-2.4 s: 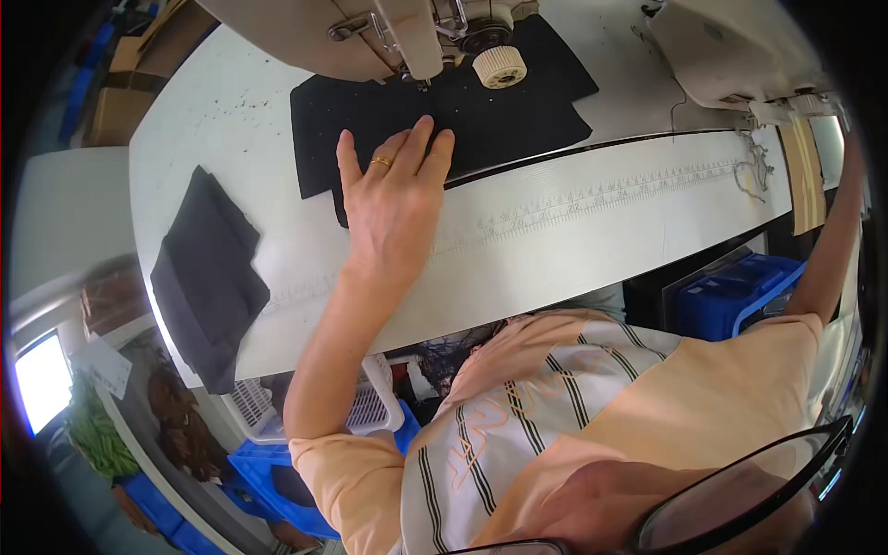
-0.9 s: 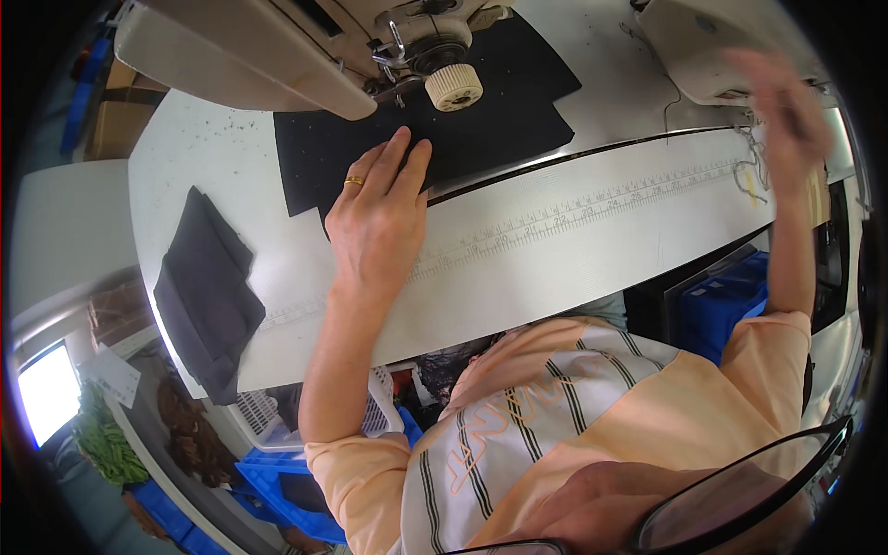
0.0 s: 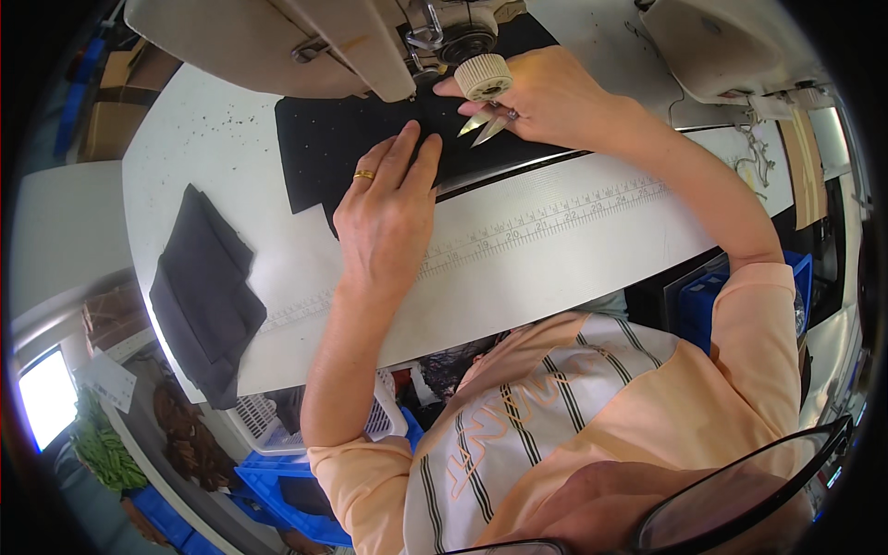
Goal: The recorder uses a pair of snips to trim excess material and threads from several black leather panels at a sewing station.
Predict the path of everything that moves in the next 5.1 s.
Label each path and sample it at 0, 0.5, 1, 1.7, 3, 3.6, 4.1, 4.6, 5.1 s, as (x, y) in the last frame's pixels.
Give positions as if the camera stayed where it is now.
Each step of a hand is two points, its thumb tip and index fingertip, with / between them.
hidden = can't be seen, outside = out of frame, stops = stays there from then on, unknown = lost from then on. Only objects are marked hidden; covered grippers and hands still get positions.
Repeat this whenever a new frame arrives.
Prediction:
metal thread snips: (491, 119) (490, 110) (492, 96) (575, 80) (453, 255) (463, 245) (512, 234) (507, 232) (446, 265)
black studded leather panel: (430, 118) (423, 110) (420, 104) (418, 132) (425, 277) stops
left hand: (420, 179)/(431, 142) (415, 173)/(422, 136) (411, 165)/(422, 125) (395, 202)/(404, 163) (409, 268)/(404, 263) (455, 383)/(451, 376) (407, 302)/(407, 289) (406, 301)/(412, 297) (405, 289)/(406, 295)
right hand: (478, 105)/(456, 86) (469, 108)/(444, 85) (469, 94)/(443, 72) (577, 79)/(542, 57) (454, 269)/(459, 244) (458, 259)/(466, 231) (499, 254)/(510, 221) (501, 248)/(505, 218) (448, 278)/(457, 253)

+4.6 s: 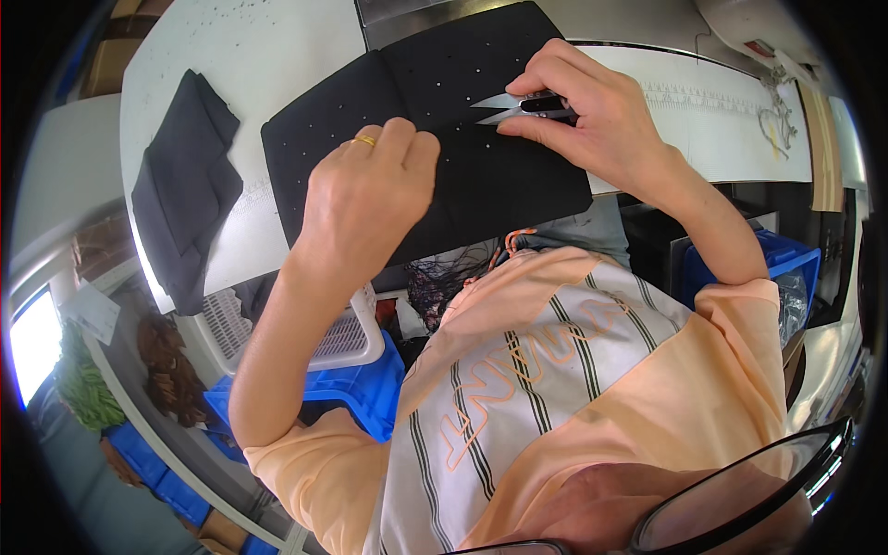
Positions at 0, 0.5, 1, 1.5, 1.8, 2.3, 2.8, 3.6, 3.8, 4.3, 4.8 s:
metal thread snips: (523, 107) (452, 134) (495, 116) (554, 106) (487, 103) (492, 98) (449, 129) (573, 83) (587, 100) (631, 57) (630, 39)
black studded leather panel: (423, 136) (426, 136) (420, 136) (419, 147) (418, 141) (420, 133) (422, 135) (426, 141) (415, 148) (297, 408) (366, 393)
left hand: (400, 171)/(408, 163) (401, 157)/(402, 158) (395, 208)/(389, 202) (288, 188)/(265, 182) (392, 165)/(395, 144) (394, 162)/(398, 156) (403, 152)/(401, 154) (289, 210)/(282, 208) (300, 189)/(246, 184) (280, 461)/(273, 453) (364, 437)/(355, 451)
right hand: (515, 125)/(523, 90) (452, 150)/(466, 120) (486, 130)/(505, 106) (538, 134)/(543, 80) (479, 129)/(488, 94) (482, 118)/(493, 84) (451, 147)/(469, 115) (550, 107)/(555, 69) (556, 117)/(545, 63) (593, 59)/(583, 38) (595, 33)/(588, 18)

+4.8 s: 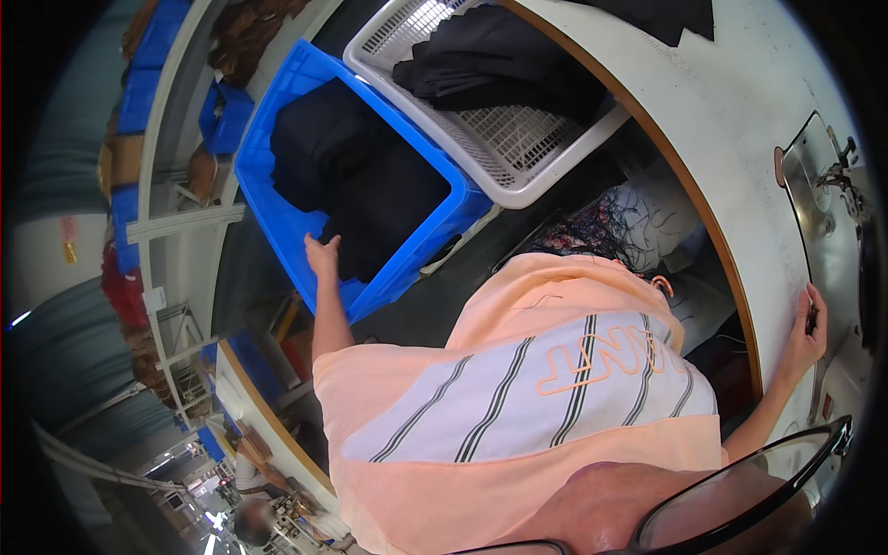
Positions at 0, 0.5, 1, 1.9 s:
metal thread snips: (810, 318) (805, 323) (804, 349) hidden
black studded leather panel: (386, 208) (431, 188) hidden hidden
black studded leather panel: (659, 14) outside (723, 79) (805, 204)
left hand: (337, 230)/(312, 229) outside (676, 111)/(704, 113) (777, 192)/(800, 201)
right hand: (808, 294)/(812, 286) (801, 301)/(807, 296) (800, 315)/(810, 306) unknown

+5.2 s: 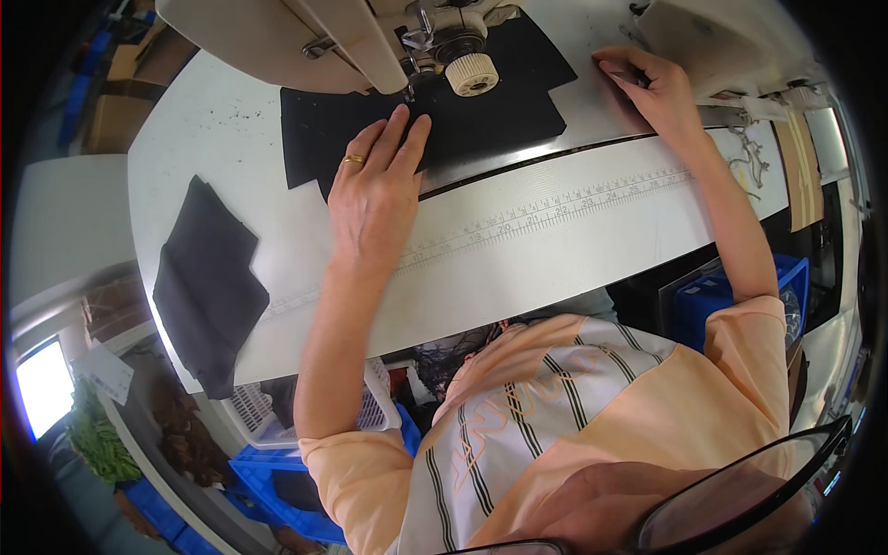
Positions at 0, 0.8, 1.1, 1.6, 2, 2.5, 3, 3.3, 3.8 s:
metal thread snips: (634, 76) (638, 77) (473, 235) (501, 231) (456, 247) (460, 241) (552, 190) (556, 177) (261, 279)
black studded leather panel: (420, 108) (430, 257) (425, 268) (422, 271) (424, 269) (426, 272) (423, 266) (396, 295) (388, 482)
left hand: (408, 170)/(422, 118) (424, 352)/(414, 320) (386, 296)/(378, 283) (414, 262)/(409, 253) (410, 259)/(408, 251) (428, 302)/(428, 296) (309, 280)/(273, 282) (306, 344)/(288, 339) (379, 509)/(385, 511)
right hand: (609, 72)/(598, 50) (602, 84)/(601, 54) (471, 251)/(477, 223) (485, 251)/(498, 218) (462, 260)/(465, 238) (458, 253)/(468, 230) (534, 214)/(545, 180) (523, 197)/(530, 175) (262, 274)/(251, 271)

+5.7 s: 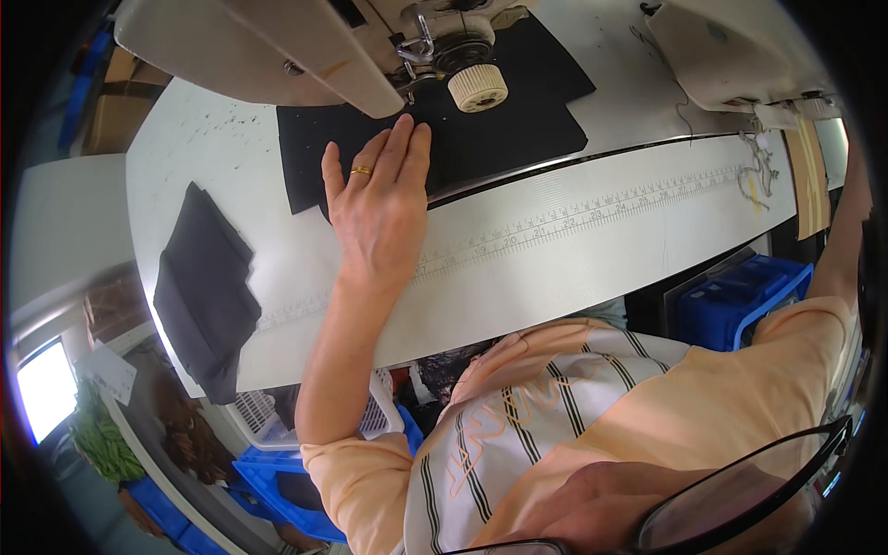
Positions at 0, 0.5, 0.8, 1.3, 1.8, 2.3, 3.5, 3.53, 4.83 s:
metal thread snips: hidden hidden hidden (699, 123) (698, 116) (692, 110) (438, 265) (437, 266) (569, 190)
black studded leather panel: (430, 122) (430, 123) (431, 119) (430, 114) (425, 109) (421, 166) (412, 285) (411, 286) (430, 286)
left hand: (407, 166)/(418, 131) (410, 164)/(420, 129) (413, 177)/(424, 130) (423, 179)/(430, 136) (417, 176)/(425, 126) (415, 247)/(421, 204) (394, 273)/(389, 255) (393, 273)/(388, 253) (356, 314)/(330, 311)

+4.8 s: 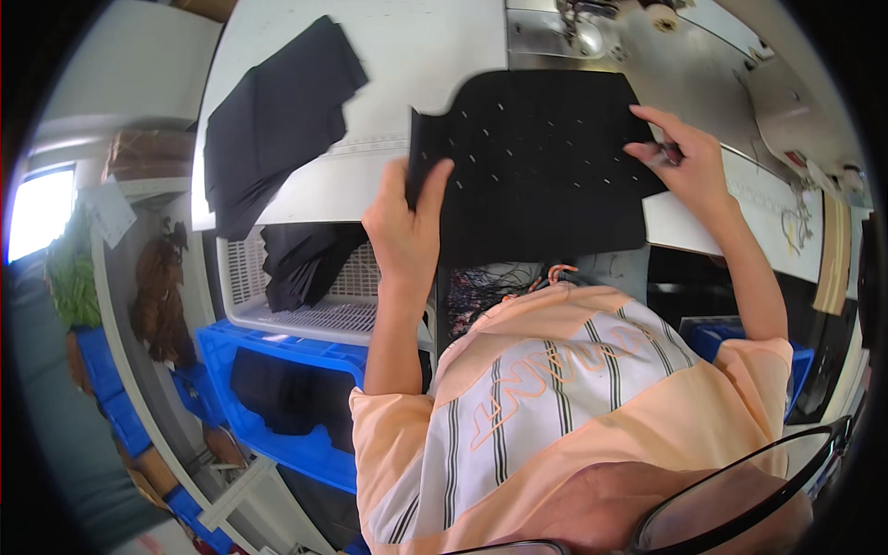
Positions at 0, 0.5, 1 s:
metal thread snips: (663, 151) (346, 141) (324, 116)
black studded leather panel: (534, 166) (339, 404) (347, 402)
left hand: (444, 172)/(418, 160) (317, 422)/(324, 420) (306, 416)/(291, 429)
right hand: (635, 147)/(633, 107) (350, 125)/(338, 120) (329, 119)/(337, 116)

